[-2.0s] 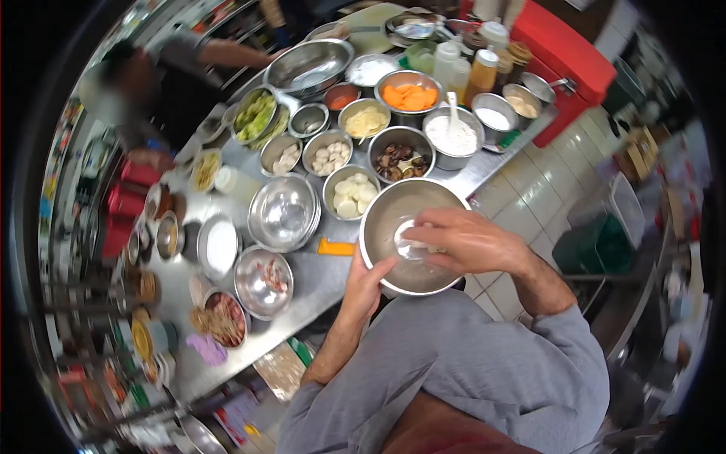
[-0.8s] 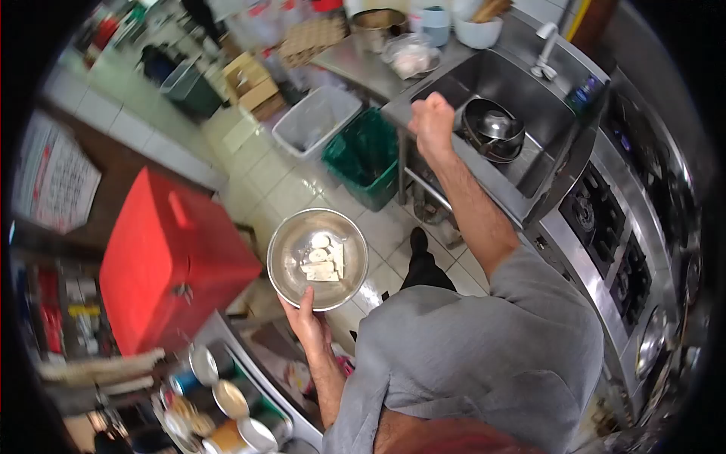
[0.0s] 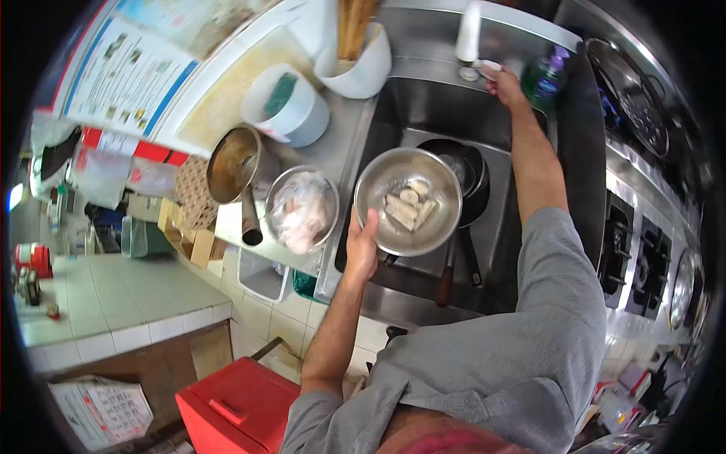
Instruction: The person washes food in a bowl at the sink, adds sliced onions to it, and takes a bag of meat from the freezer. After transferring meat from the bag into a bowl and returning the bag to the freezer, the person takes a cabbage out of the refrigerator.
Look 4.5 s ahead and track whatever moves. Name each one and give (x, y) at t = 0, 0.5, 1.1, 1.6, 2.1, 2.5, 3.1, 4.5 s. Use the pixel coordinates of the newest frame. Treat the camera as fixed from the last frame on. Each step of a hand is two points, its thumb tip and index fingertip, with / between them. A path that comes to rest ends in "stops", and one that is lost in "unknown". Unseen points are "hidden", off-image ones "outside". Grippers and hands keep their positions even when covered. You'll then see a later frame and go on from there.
steel mixing bowl with white food pieces: (408, 201) (456, 133) (458, 141) (454, 149) (415, 194) (419, 213) (363, 280) (292, 393)
empty steel bowl: (457, 173) (457, 173) (457, 173) (457, 173) (457, 173) (457, 173) (457, 173) (428, 147)
left hand: (372, 211)/(371, 197) (429, 135)/(427, 126) (426, 144)/(428, 136) (427, 151)/(427, 142) (427, 204)/(428, 171) (402, 222)/(393, 197) (328, 296)/(329, 278) (293, 416)/(292, 407)
right hand: (481, 66)/(484, 67) (443, 154)/(444, 133) (442, 164)/(444, 144) (436, 164)/(441, 149) (395, 188)/(389, 182) (395, 216)/(393, 210) (496, 66)/(500, 60) (447, 156)/(448, 152)

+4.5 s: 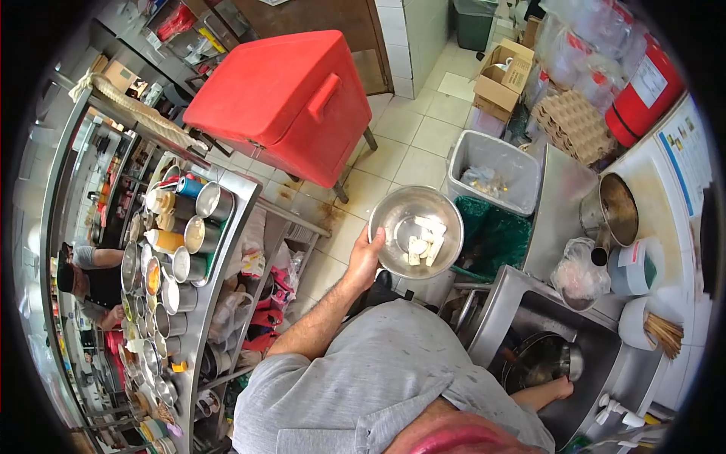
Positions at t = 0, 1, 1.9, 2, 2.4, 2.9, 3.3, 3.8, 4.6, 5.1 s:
steel mixing bowl with white food pieces: (416, 232) (292, 71) (264, 49) (269, 43) (365, 19) (396, 33) (337, 18) (348, 20) (315, 13) (279, 19)
empty steel bowl: (572, 362) (455, 94) (275, 25) (272, 15) (272, 15) (272, 15) (272, 15) (275, 31) (292, 5) (244, 19)
left hand: (383, 228)/(387, 220) (266, 80)/(273, 79) (251, 60)/(249, 64) (257, 53)/(253, 58) (355, 22)/(344, 20) (382, 36)/(373, 34) (316, 15)/(310, 19) (273, 46)/(250, 58) (302, 15)/(286, 23) (244, 30)/(241, 36)
right hand: (558, 372)/(560, 373) (493, 125)/(497, 121) (299, 32)/(291, 31) (297, 12)/(290, 7) (354, 33)/(354, 31) (390, 48)/(389, 40) (354, 14)/(352, 17) (358, 13)/(358, 15) (323, 8)/(321, 11) (285, 13)/(285, 16)

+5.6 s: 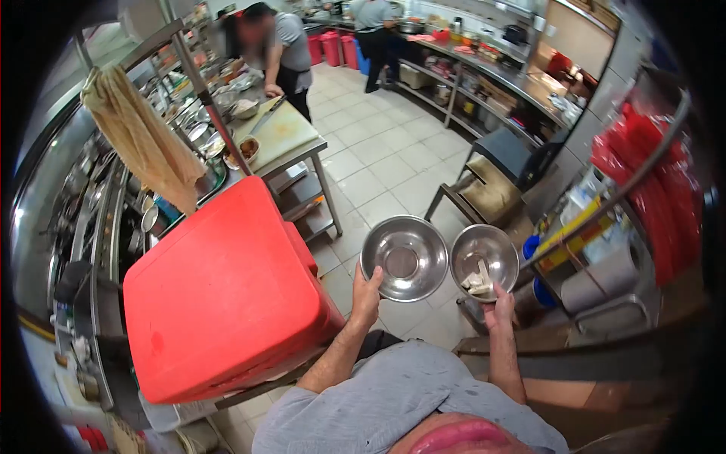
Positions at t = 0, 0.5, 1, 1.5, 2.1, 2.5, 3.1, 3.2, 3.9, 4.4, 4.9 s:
steel mixing bowl with white food pieces: (484, 262) (448, 187) (454, 121) (386, 63) (370, 43) (342, 36) (316, 31) (316, 30) (291, 30) (288, 24) (274, 26)
empty steel bowl: (404, 259) (365, 148) (398, 101) (376, 77) (362, 46) (343, 40) hidden hidden hidden hidden hidden
left hand: (380, 270)/(372, 255) (366, 172)/(350, 164) (392, 115)/(383, 111) (371, 82)/(366, 85) (360, 49)/(361, 51) (335, 41)/(337, 44) (309, 32)/(312, 34) (309, 31)/(311, 33) (288, 31)/(290, 32) (284, 25)/(285, 26) (273, 26)/(273, 27)
right hand: (496, 280)/(491, 276) (461, 195)/(458, 195) (460, 126)/(458, 128) (397, 60)/(395, 63) (380, 39)/(380, 42) (349, 29)/(349, 32) (328, 25)/(326, 28) (327, 25)/(326, 27) (306, 27)/(307, 28) (307, 25)/(307, 26) (284, 19)/(284, 20)

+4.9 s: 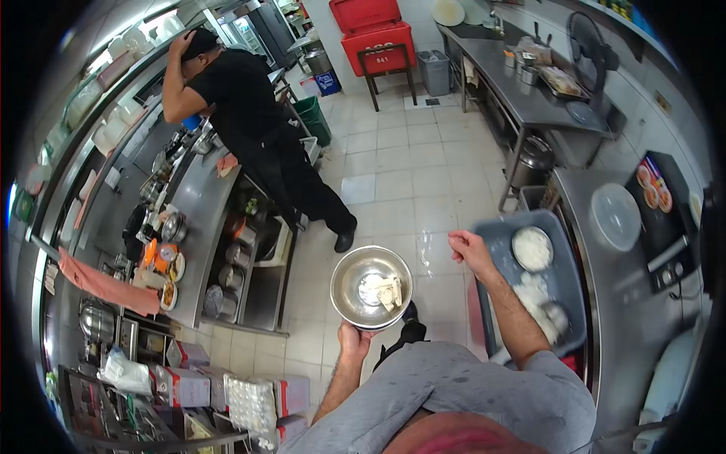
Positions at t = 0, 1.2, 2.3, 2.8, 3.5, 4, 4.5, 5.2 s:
steel mixing bowl with white food pieces: (371, 287) (315, 103) (244, 117) (232, 124) (245, 103) (246, 105) (269, 87) (317, 59)
steel bowl of raw shrimp: hidden (255, 83) (233, 103) (234, 115) (235, 131) (235, 131) (235, 131) hidden
left hand: (351, 310)/(362, 302) (308, 110)/(314, 110) (246, 119)/(247, 121) (235, 126)/(236, 124) (241, 107)/(242, 109) (241, 112)/(244, 112) (261, 95)/(264, 94) (308, 63)/(312, 63)
right hand: (453, 240)/(450, 237) (362, 88)/(362, 91) (241, 112)/(240, 113) (232, 121)/(229, 124) (246, 104)/(245, 107) (247, 104)/(246, 108) (272, 86)/(271, 90) (320, 58)/(318, 61)

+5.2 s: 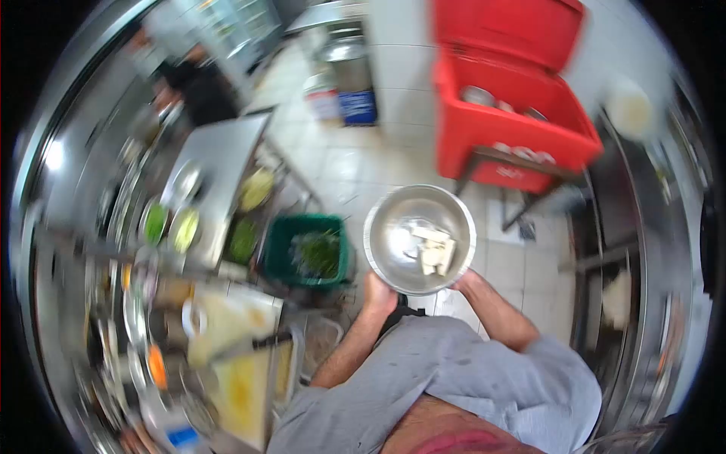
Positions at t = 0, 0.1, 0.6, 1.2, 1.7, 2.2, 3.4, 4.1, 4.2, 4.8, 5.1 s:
steel mixing bowl with white food pieces: (420, 239) (433, 230) (509, 205) (574, 169) (509, 111) (451, 120) (439, 81) (353, 105) (346, 103) (297, 116) (264, 155)
empty steel bowl: hidden hidden hidden hidden hidden (464, 130) (448, 92) (373, 107) hidden hidden hidden
left hand: (385, 258)/(395, 250) (399, 244)/(408, 237) (493, 196)/(499, 200) (569, 162)/(567, 168) (505, 111)/(500, 115) (462, 126)/(450, 129) (452, 79)/(438, 92) (350, 106)/(354, 113) (340, 104)/(345, 110) (294, 131)/(296, 132) (269, 166)/(268, 168)
right hand: (437, 240)/(422, 239) (449, 231)/(434, 231) (508, 217)/(500, 214) (569, 206)/(564, 203) (594, 155)/(590, 154) (527, 113)/(523, 115) (528, 113)/(527, 114) (470, 59)/(470, 61) (450, 55)/(449, 58) (293, 63)/(290, 65) (204, 128)/(200, 132)

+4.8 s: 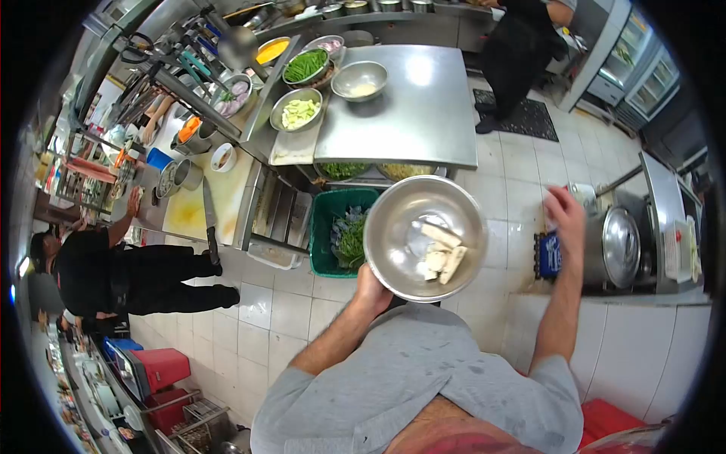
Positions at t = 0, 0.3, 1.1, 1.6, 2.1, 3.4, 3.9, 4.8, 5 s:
steel mixing bowl with white food pieces: (425, 238) (361, 201) (372, 144) (380, 139) (384, 132) (569, 85) (625, 96) (668, 131) (675, 138)
handful of sliced red onions: (329, 47) (329, 47) (325, 48) (326, 43) hidden (573, 86) (625, 93) (670, 128) (676, 135)
left hand: (382, 250)/(398, 244) (328, 225)/(343, 214) (360, 152)/(367, 149) (367, 149)/(371, 149) (372, 147)/(374, 147) (560, 78)/(561, 84) (615, 85)/(618, 91) (664, 120)/(665, 126) (672, 128)/(672, 133)
right hand: (548, 197)/(547, 189) (390, 79)/(388, 74) (322, 53)/(321, 52) (322, 43)/(318, 44) (345, 20)/(339, 21) (587, 93)/(579, 95) (631, 101)/(624, 96) (672, 146)/(672, 145) (684, 150)/(683, 150)

